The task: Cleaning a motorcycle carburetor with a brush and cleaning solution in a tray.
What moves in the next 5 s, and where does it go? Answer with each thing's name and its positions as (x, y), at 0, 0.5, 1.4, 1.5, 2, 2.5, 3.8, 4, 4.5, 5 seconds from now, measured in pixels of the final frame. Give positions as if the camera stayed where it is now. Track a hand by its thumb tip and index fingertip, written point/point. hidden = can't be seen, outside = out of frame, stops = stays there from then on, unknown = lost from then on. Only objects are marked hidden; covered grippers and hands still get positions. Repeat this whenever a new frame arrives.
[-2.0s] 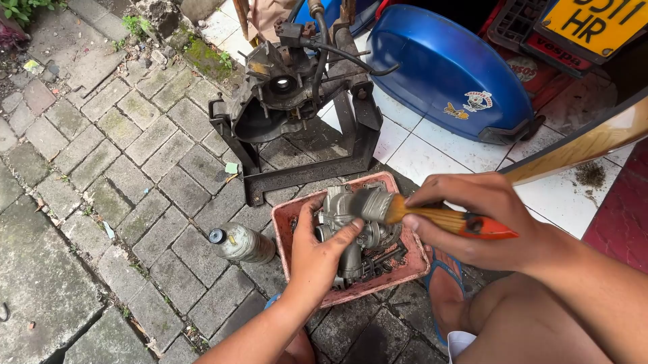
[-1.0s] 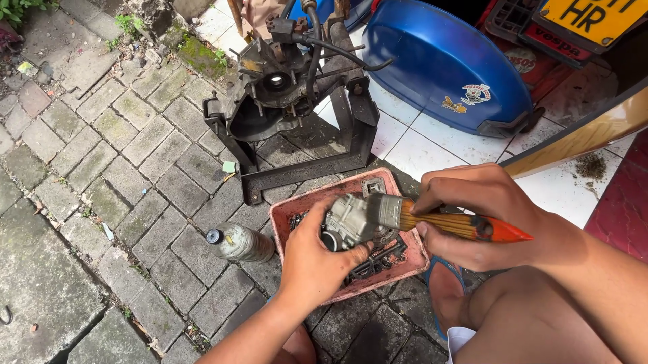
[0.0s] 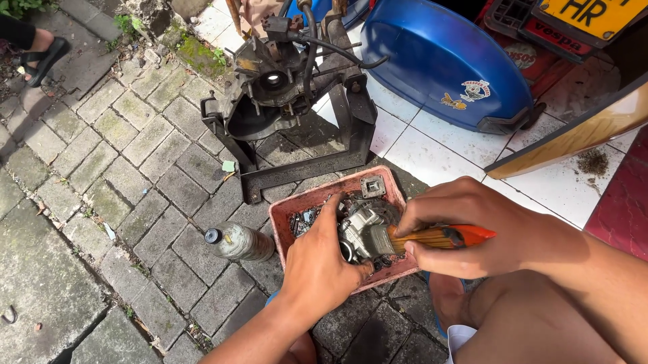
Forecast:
paintbrush with orange-tipped wooden handle: (425, 238) (416, 248) (422, 265) (426, 266) (414, 280) (418, 278) (425, 228) (420, 237) stops
left hand: (368, 266)/(334, 192) (370, 267)/(328, 184) (392, 269)/(338, 189) (396, 270)/(335, 188) (372, 272)/(333, 189) (378, 276)/(333, 190) (383, 274)/(349, 208) (392, 271)/(346, 202) (407, 270)/(351, 201) (390, 272)/(345, 201)
right hand: (406, 249)/(404, 243) (397, 253)/(384, 245) (406, 280)/(397, 270) (406, 257)/(398, 262) (398, 298)/(413, 292) (397, 271)/(389, 271) (407, 236)/(423, 239) (399, 252)/(391, 245) (400, 233)/(407, 245) (396, 246)/(409, 243)

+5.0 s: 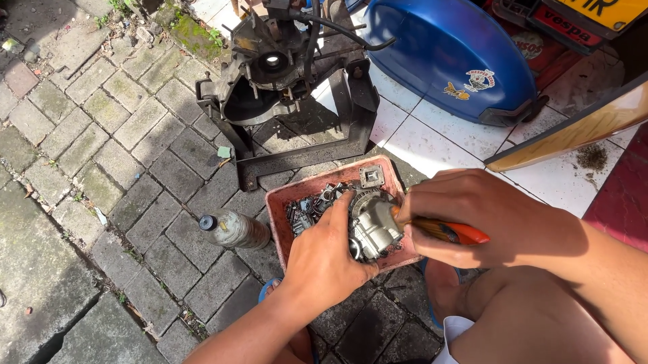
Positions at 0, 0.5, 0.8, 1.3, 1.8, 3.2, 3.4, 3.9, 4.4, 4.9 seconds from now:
silver metal carburetor: (372, 227) (367, 227) (368, 227) (367, 227) (368, 229) (358, 224) (357, 220) (349, 222) stops
paintbrush with orange-tipped wooden handle: (427, 223) (444, 223) (446, 215) (445, 223) (453, 222) (444, 219) (450, 218) (439, 216) (445, 219) (442, 228)
left hand: (390, 264)/(346, 189) (413, 255)/(351, 193) (375, 263)/(356, 206) (372, 263)/(354, 203) (377, 264)/(360, 204) (369, 250)/(348, 196) (375, 241)/(348, 199) (348, 223)/(342, 198) (323, 208)/(329, 192) (323, 206)/(336, 196)
right hand: (401, 236)/(414, 234) (414, 230)/(413, 231) (416, 219)/(418, 224) (423, 232)/(428, 237) (424, 227)/(419, 234) (421, 230)/(408, 225) (425, 227)/(412, 222) (417, 229)/(396, 210) (419, 223)/(411, 219) (416, 234)/(406, 227)

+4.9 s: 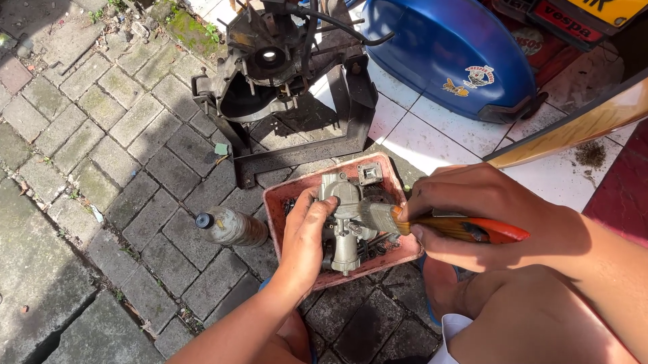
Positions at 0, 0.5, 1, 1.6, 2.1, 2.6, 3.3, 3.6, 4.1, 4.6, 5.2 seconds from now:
paintbrush with orange-tipped wooden handle: (441, 225) (419, 252) (422, 247) (414, 251) (425, 248) (418, 262) (427, 252) (427, 249) (435, 256) (419, 266) (404, 266)
left hand: (321, 203)/(334, 192) (320, 202)/(332, 193) (320, 202)/(334, 195) (321, 201)/(330, 191) (323, 197)/(330, 193) (320, 191)/(327, 191) (322, 190)/(325, 189) (321, 193)/(326, 198) (321, 190)/(294, 187) (324, 193)/(325, 193) (325, 194)/(325, 194)
right hand: (415, 232)/(405, 225) (400, 260)/(390, 257) (402, 249)/(401, 256) (393, 257)/(389, 256) (419, 232)/(403, 255) (394, 259)/(388, 258) (399, 249)/(399, 239) (409, 264)/(395, 241) (415, 283)/(413, 246) (399, 254)/(420, 268) (386, 257)/(376, 263)

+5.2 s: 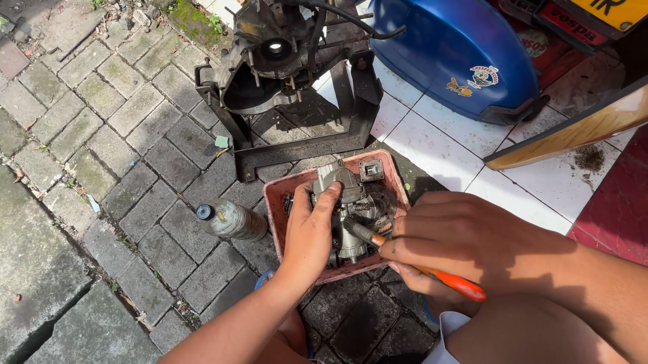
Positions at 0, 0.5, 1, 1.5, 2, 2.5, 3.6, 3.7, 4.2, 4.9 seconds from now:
paintbrush with orange-tipped wooden handle: (413, 261) (409, 250) (409, 254) (415, 259) (424, 249) (428, 241) (419, 246) (423, 244) (422, 244) (432, 242)
left hand: (332, 188)/(330, 189) (331, 187)/(325, 187) (332, 189)/(331, 191) (331, 189)/(322, 183) (331, 190)/(329, 192) (330, 185)/(328, 182) (337, 182)/(315, 164) (334, 183)/(317, 168) (312, 176)/(311, 172) (315, 177)/(313, 171)
right hand: (396, 252)/(385, 257) (382, 260)/(383, 248) (380, 255)/(381, 248) (391, 258)/(397, 256) (398, 251)/(399, 251) (404, 247)/(396, 239) (399, 256)/(397, 253) (401, 253)/(400, 252) (397, 253)/(388, 248) (408, 241)/(401, 243)

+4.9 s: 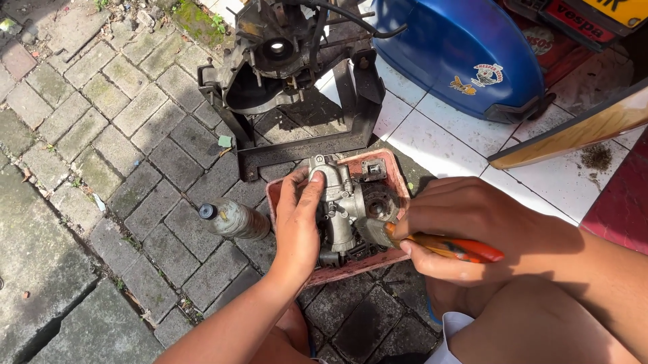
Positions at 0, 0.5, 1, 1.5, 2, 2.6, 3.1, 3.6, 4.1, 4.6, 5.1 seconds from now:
silver metal carburetor: (339, 202) (337, 203) (334, 201) (340, 191) (352, 192) (354, 202) (354, 198) (357, 194) (356, 195) (356, 202) (355, 201)
paintbrush with orange-tipped wooden handle: (430, 243) (439, 204) (429, 207) (429, 197) (443, 211) (420, 247) (420, 199) (427, 234) (418, 247) (439, 187) (417, 248)
left hand: (315, 177)/(314, 171) (311, 178)/(312, 169) (298, 169)/(300, 162) (357, 208)/(328, 172) (343, 199)/(310, 180) (346, 197)/(320, 183) (360, 203)/(349, 185) (349, 208)/(314, 184) (347, 197)/(315, 183) (344, 190)/(353, 190) (341, 189)/(345, 190)
right hand: (406, 241)/(399, 243) (414, 211)/(405, 205) (401, 215)/(387, 199) (402, 204)/(393, 192) (421, 219)/(407, 203) (418, 263)/(388, 240) (388, 203)/(392, 208) (422, 248)/(391, 243) (420, 249)/(397, 249) (419, 192)/(403, 199) (413, 260)/(387, 246)

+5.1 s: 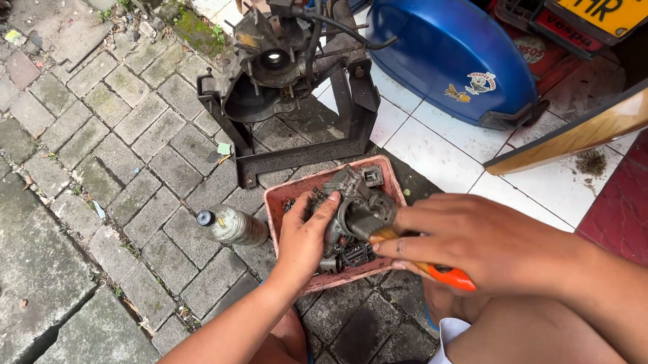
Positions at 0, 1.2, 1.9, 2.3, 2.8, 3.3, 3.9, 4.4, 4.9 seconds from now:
paintbrush with orange-tipped wooden handle: (408, 253) (398, 270) (403, 284) (393, 286) (389, 289) (399, 275) (404, 269) stops
left hand: (336, 196)/(340, 197) (328, 193)/(334, 191) (326, 194)/(331, 193) (326, 192)/(330, 193) (321, 192)/(307, 189) (317, 190)/(302, 183) (319, 191)/(328, 192) (312, 188)/(299, 186) (310, 189)/(298, 187)
right hand: (403, 264)/(379, 251) (377, 272)/(360, 253) (385, 290)/(367, 281) (382, 284)/(361, 285) (374, 291)/(364, 286) (383, 281)/(363, 265) (385, 274)/(366, 261) (387, 263)/(377, 252) (393, 256)/(416, 275)

